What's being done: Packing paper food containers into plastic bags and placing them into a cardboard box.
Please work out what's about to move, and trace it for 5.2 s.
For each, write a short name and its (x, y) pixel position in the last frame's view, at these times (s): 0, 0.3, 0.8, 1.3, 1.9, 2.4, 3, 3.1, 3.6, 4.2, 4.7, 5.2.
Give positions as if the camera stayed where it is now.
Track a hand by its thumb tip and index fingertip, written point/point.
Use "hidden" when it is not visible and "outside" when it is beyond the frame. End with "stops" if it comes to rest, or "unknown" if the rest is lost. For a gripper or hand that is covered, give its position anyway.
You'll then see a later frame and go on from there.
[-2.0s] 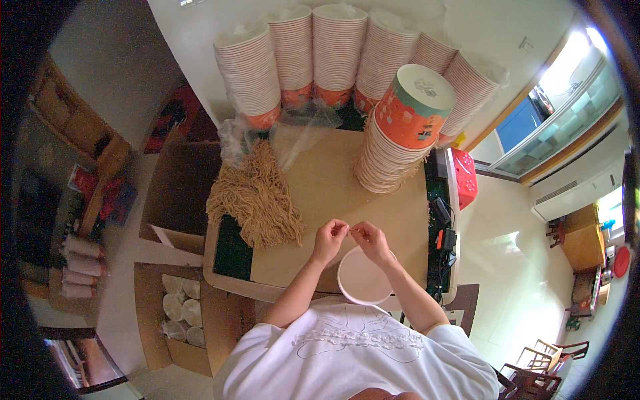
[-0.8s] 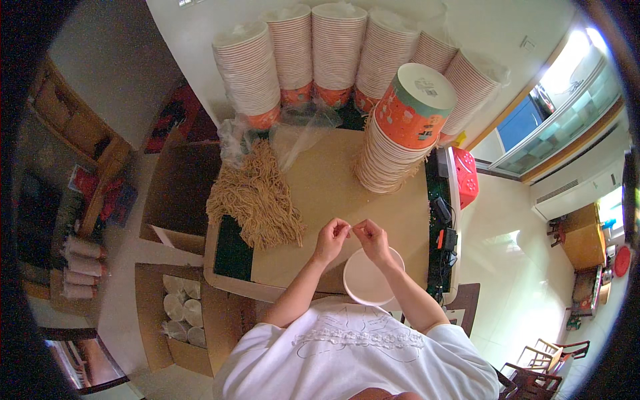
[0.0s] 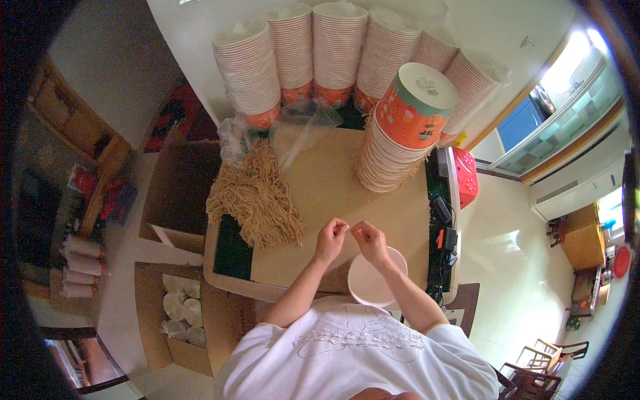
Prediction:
orange and green paper bucket: (376, 277) (376, 277) (376, 277) (376, 277) (376, 277) (376, 277) (373, 272) (370, 273) (366, 273) (357, 271) stops
piece of tan twine: (350, 229) (350, 229) (351, 225) (350, 228) (344, 227) (347, 220) (361, 242) (358, 239) (359, 238) stops
left hand: (347, 225)/(346, 227) (348, 227)/(346, 228) (344, 222)/(348, 225) (348, 227)/(347, 228) (336, 218)/(339, 214) (346, 211)/(349, 203) (352, 230)/(359, 217) (358, 240)/(360, 234) (359, 234)/(359, 233) (366, 240)/(365, 240) stops
right hand: (356, 231)/(357, 231) (357, 230)/(358, 232) (358, 229)/(359, 230) (353, 233)/(356, 234) (355, 237)/(355, 230) (352, 226)/(352, 224) (363, 242)/(363, 245) (361, 241)/(360, 244) (363, 238)/(363, 242) (367, 225)/(365, 227) (367, 236)/(360, 229) (368, 235)/(365, 233)

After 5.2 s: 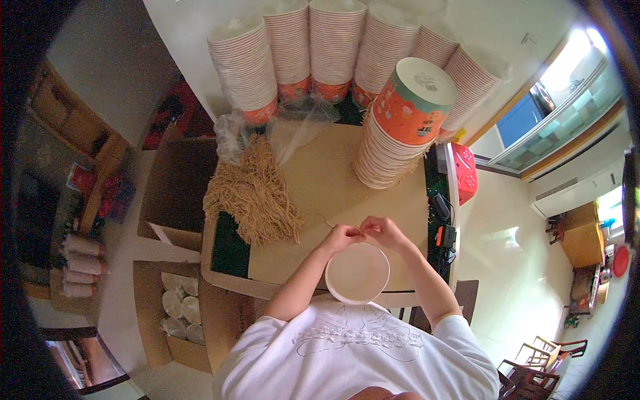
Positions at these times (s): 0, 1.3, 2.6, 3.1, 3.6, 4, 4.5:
orange and green paper bucket: (357, 273) (359, 271) (360, 271) (359, 268) (364, 266) (368, 243) (374, 238)
piece of tan twine: (360, 232) (358, 227) (359, 225) (359, 234) (380, 237) (447, 225) (471, 240)
left hand: (364, 239)/(364, 238) (357, 215)/(359, 220) (357, 226)/(355, 225) (336, 273)/(323, 256) (338, 250)/(339, 244) (347, 219)/(351, 215) (358, 213)/(362, 211)
right hand: (366, 232)/(363, 230) (358, 234)/(359, 237) (359, 231)/(358, 228) (371, 229)/(374, 226) (375, 225)/(374, 227) (481, 206)/(477, 206) (501, 224)/(498, 226)

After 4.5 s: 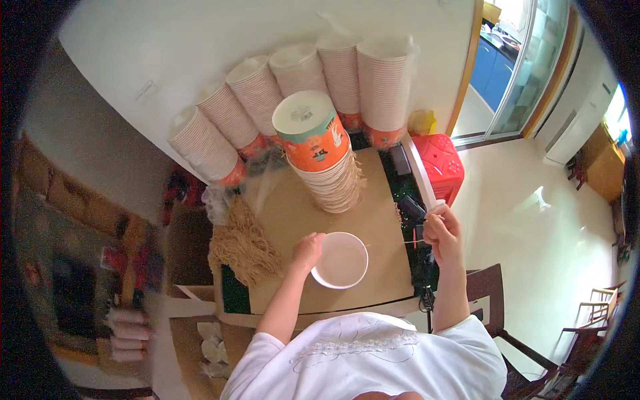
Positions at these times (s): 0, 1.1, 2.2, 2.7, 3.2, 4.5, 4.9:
orange and green paper bucket: (339, 260) (335, 259) (335, 259) (338, 259) (337, 259) (348, 248) (351, 264)
piece of tan twine: (400, 243) (337, 265) (365, 254) (320, 273) (320, 273) (324, 263) (326, 251)
left hand: (318, 242)/(322, 238) (333, 267)/(334, 268) (303, 278)/(303, 274) (314, 281)/(312, 274) (314, 281)/(312, 273) (319, 258)/(322, 259) (325, 250)/(327, 251)
right hand: (436, 214)/(433, 217) (341, 265)/(343, 266) (341, 273)/(340, 272) (325, 273)/(325, 271) (324, 272)/(325, 270) (319, 281)/(317, 278) (325, 249)/(331, 246)

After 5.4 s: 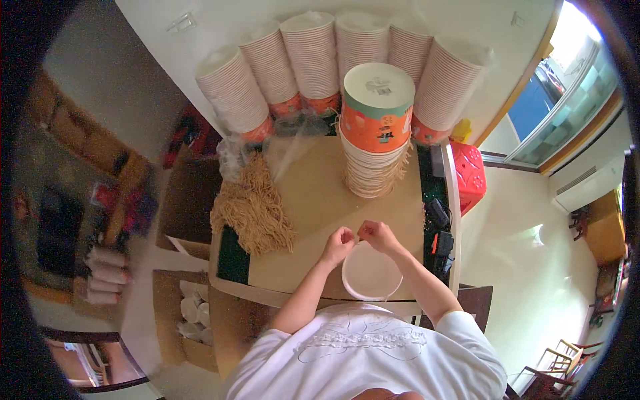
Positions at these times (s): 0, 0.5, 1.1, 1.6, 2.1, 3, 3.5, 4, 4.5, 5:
orange and green paper bucket: (372, 270) (361, 273) (358, 275) (370, 278) stops
right hand: (362, 234)/(361, 233) (360, 234)/(359, 236) (358, 235)/(357, 236) (361, 240)/(360, 239) (362, 244)/(362, 243) stops

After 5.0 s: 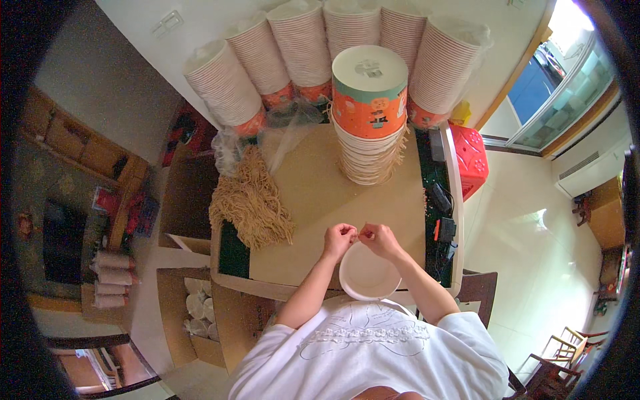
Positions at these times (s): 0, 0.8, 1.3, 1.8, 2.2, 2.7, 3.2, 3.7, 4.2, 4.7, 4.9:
orange and green paper bucket: (370, 269) (368, 270) (368, 270) (364, 270) (366, 269) (365, 273) (364, 272) (365, 275) (357, 274) (375, 232) (430, 140)
piece of tan twine: (358, 235) (354, 232) (356, 235) (357, 234) (359, 234) (357, 239) (361, 237) (363, 243) (387, 261) (371, 220) (399, 121)
left hand: (353, 230)/(355, 231) (353, 222)/(354, 223) (352, 229)/(353, 228) (354, 229)/(355, 230) (356, 234)/(358, 235) (351, 231)/(351, 234) (357, 231)/(357, 232) (356, 231)/(353, 232) (343, 254)/(343, 247) (351, 244)/(354, 232) (325, 236)/(321, 221)
right hand: (361, 237)/(364, 235) (354, 233)/(357, 236) (358, 233)/(359, 234) (357, 231)/(360, 233) (361, 230)/(362, 233) (365, 237)/(367, 243) (366, 235)/(368, 242) (370, 242)/(371, 247) (383, 263)/(383, 265) (412, 224)/(406, 194) (488, 160)/(511, 127)

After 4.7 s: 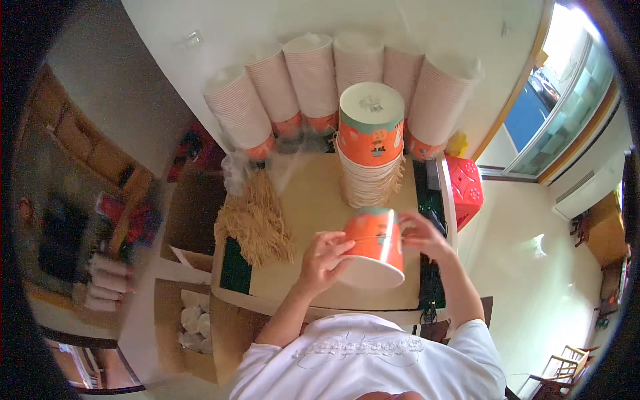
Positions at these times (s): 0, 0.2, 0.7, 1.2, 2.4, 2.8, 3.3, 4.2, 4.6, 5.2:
orange and green paper bucket: (371, 248) (416, 162) (363, 105) (340, 115) stops
piece of tan twine: (368, 239) (393, 149) (367, 149) hidden hidden hidden hidden hidden hidden hidden
clear plastic bag: (293, 162) (293, 162) (293, 162) (293, 162) (326, 121) (312, 128) (343, 174) (354, 166) (334, 173) (306, 17)
left hand: (349, 260)/(352, 248) (325, 251)/(322, 237) (306, 265)/(305, 257) (306, 252)/(307, 247) (245, 96)/(253, 89) (227, 82)/(208, 63) (308, 113)/(305, 109) (297, 160)/(302, 129) (290, 131)/(296, 124) outside
right hand: (406, 244)/(400, 217) (469, 180)/(488, 149) (414, 119)/(405, 98) (404, 141)/(391, 108) (345, 97)/(342, 69) (336, 79)/(339, 56) (341, 114)/(342, 95) (377, 133)/(369, 113) (352, 150)/(350, 137) outside

